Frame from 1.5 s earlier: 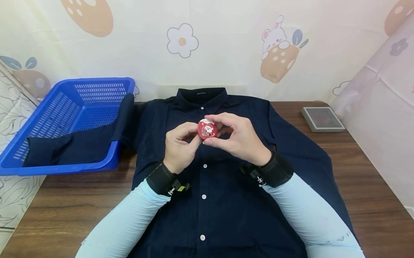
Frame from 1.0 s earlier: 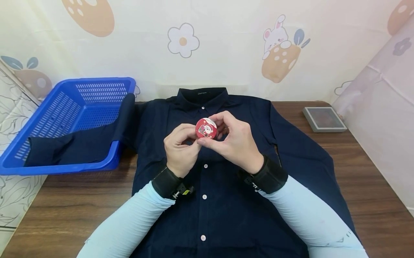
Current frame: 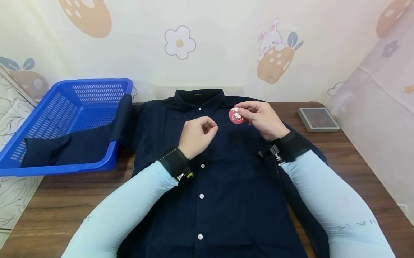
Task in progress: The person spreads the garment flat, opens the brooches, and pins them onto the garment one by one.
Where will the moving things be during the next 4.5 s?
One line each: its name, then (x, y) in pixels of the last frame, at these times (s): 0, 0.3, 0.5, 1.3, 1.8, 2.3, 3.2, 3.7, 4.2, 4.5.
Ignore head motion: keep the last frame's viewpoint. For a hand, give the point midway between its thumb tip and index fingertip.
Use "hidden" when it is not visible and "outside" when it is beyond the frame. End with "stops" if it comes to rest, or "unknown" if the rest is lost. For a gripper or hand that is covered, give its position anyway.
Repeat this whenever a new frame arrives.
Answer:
left hand: (223, 128) (226, 125) (228, 124) (230, 120) (230, 122) (230, 123) (231, 120) stops
right hand: (243, 108) (247, 107) (247, 107) (245, 110) (244, 111) (245, 113) (242, 114) stops

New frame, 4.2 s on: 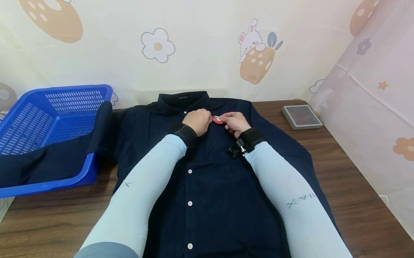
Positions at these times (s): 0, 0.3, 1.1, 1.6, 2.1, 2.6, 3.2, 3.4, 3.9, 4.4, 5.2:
right hand: (226, 117) (227, 117) (227, 117) (228, 117) (230, 118) (227, 117) (225, 118) (225, 118) (224, 118) (224, 119) (220, 124)

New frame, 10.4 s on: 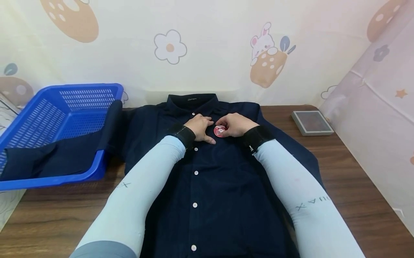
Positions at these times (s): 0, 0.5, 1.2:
right hand: (224, 130) (228, 125) (244, 131)

